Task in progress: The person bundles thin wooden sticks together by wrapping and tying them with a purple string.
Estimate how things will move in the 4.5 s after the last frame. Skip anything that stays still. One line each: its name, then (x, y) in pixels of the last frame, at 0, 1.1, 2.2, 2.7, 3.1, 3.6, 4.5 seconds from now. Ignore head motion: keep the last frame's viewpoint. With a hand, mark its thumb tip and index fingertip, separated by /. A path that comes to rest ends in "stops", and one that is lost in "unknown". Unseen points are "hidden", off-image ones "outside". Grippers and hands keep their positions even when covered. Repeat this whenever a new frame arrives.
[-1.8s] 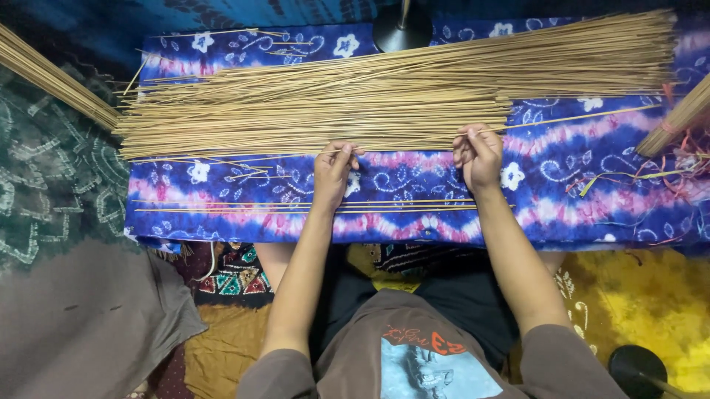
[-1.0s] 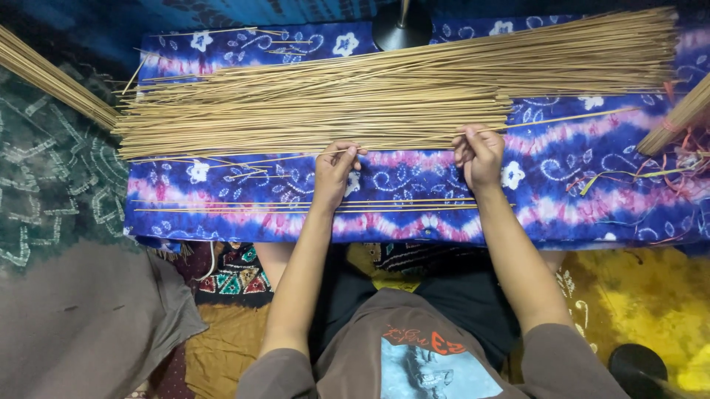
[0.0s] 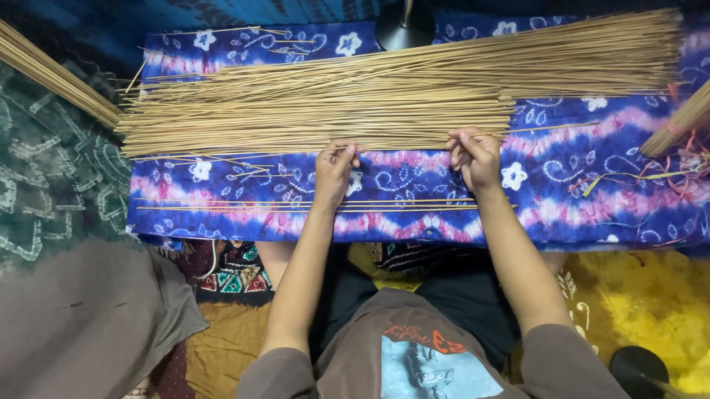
right hand: (466, 132)/(454, 133) (484, 125)/(473, 126) (487, 126)/(476, 127) (492, 126)/(481, 127) (490, 125)/(479, 127) (484, 128)/(472, 129) (480, 129)/(469, 127)

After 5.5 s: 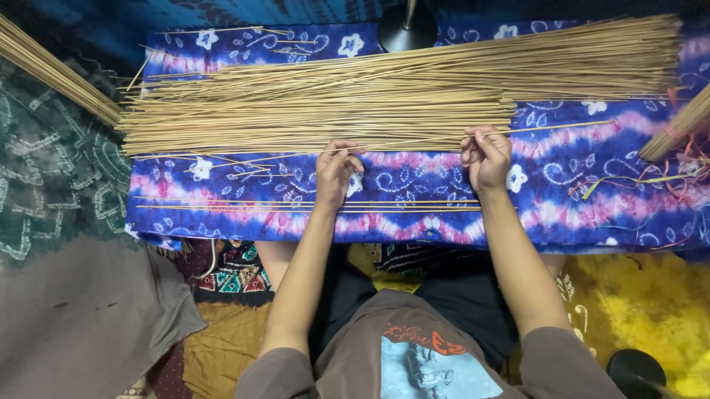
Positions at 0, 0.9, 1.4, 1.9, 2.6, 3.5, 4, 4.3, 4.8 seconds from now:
thin wooden stick: (394, 145) (399, 141) (422, 143) stops
left hand: (344, 152)/(354, 143) (337, 141)/(346, 139) (350, 145)/(355, 144) (359, 151)/(359, 155) (356, 149)/(357, 160) stops
right hand: (481, 132)/(470, 130) (510, 127)/(498, 126) (490, 129)/(477, 128) (474, 132)/(463, 131) stops

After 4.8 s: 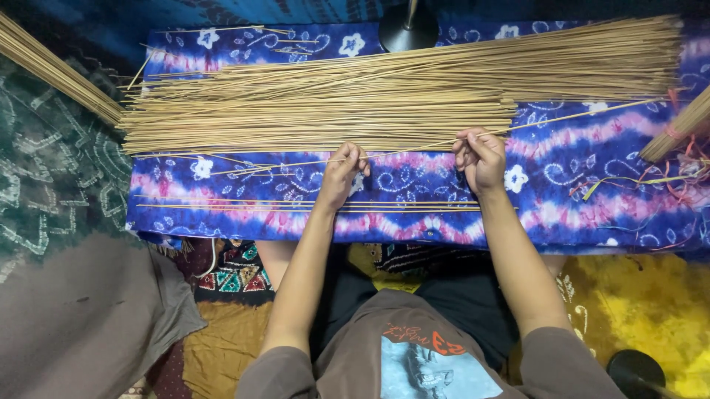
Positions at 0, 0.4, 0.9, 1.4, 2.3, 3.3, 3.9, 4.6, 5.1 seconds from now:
thin wooden stick: (427, 145) (427, 145) (428, 145) (425, 145) (412, 150) (410, 149) (360, 182) (328, 193) (324, 203)
left hand: (354, 148)/(360, 159) (355, 149)/(359, 159) (357, 150)/(358, 159) (356, 148)/(357, 154) (328, 142)/(342, 146) (279, 148)/(285, 150) (369, 183)/(374, 178) (360, 194)/(366, 190) (356, 204)/(364, 199)
right hand: (474, 133)/(462, 133) (475, 133)/(462, 134) (475, 133)/(463, 133) (475, 133)/(462, 133) (442, 151)/(436, 142) (453, 155)/(449, 153) (424, 179)/(421, 175) (441, 190)/(439, 186) (438, 198)/(438, 193)

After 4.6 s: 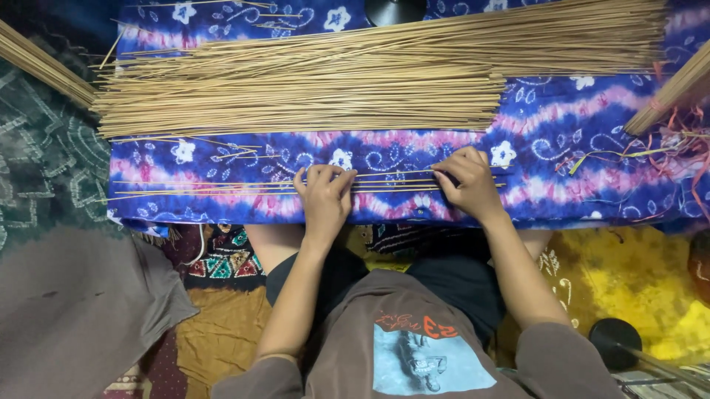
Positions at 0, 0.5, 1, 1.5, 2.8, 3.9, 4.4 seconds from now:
left hand: (351, 181)/(357, 177) (346, 191)/(355, 186) (340, 190)/(346, 185) (352, 196)/(350, 185) (353, 192)/(353, 189) (358, 121)/(360, 116) (362, 117)/(359, 113)
right hand: (434, 175)/(432, 171) (430, 182)/(431, 178) (433, 183)/(435, 180) (435, 188)/(437, 181) (442, 187)/(443, 184) (421, 121)/(425, 114) (414, 117)/(419, 114)

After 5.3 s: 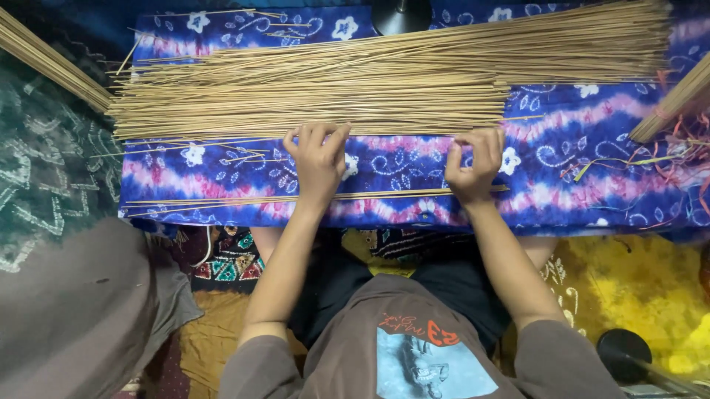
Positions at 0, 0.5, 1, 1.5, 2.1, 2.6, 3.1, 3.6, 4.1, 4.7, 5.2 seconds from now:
thin wooden stick: (322, 135) (352, 150) (349, 155) (348, 158) (347, 156) (353, 162) (360, 162) (360, 161) (348, 156) (346, 157) (338, 156)
left hand: (343, 133)/(352, 128) (368, 151)/(373, 146) (380, 156)/(377, 154) (374, 156)/(375, 155) (377, 166)/(363, 154) (375, 158)/(373, 160) (374, 163)/(373, 162) (373, 157)/(369, 163) (339, 167)/(345, 172) (348, 158)/(353, 161) (365, 155)/(367, 155)
right hand: (451, 137)/(451, 138) (444, 133)/(434, 140) (442, 141)/(430, 148) stops

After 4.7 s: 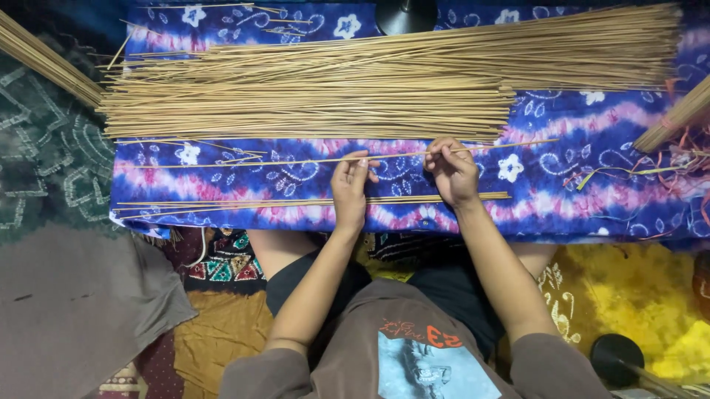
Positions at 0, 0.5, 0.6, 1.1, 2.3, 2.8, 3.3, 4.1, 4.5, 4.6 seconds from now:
thin wooden stick: (347, 160) (339, 158) (336, 161) (337, 162) (345, 162) (349, 159) (354, 162) (356, 170) stops
left hand: (350, 160)/(356, 164) (368, 158)/(369, 158) (369, 159)/(370, 159) (363, 157)/(368, 161) (368, 161)/(367, 157) (370, 160)/(370, 157) (365, 159)/(366, 159) (367, 164)/(357, 169) stops

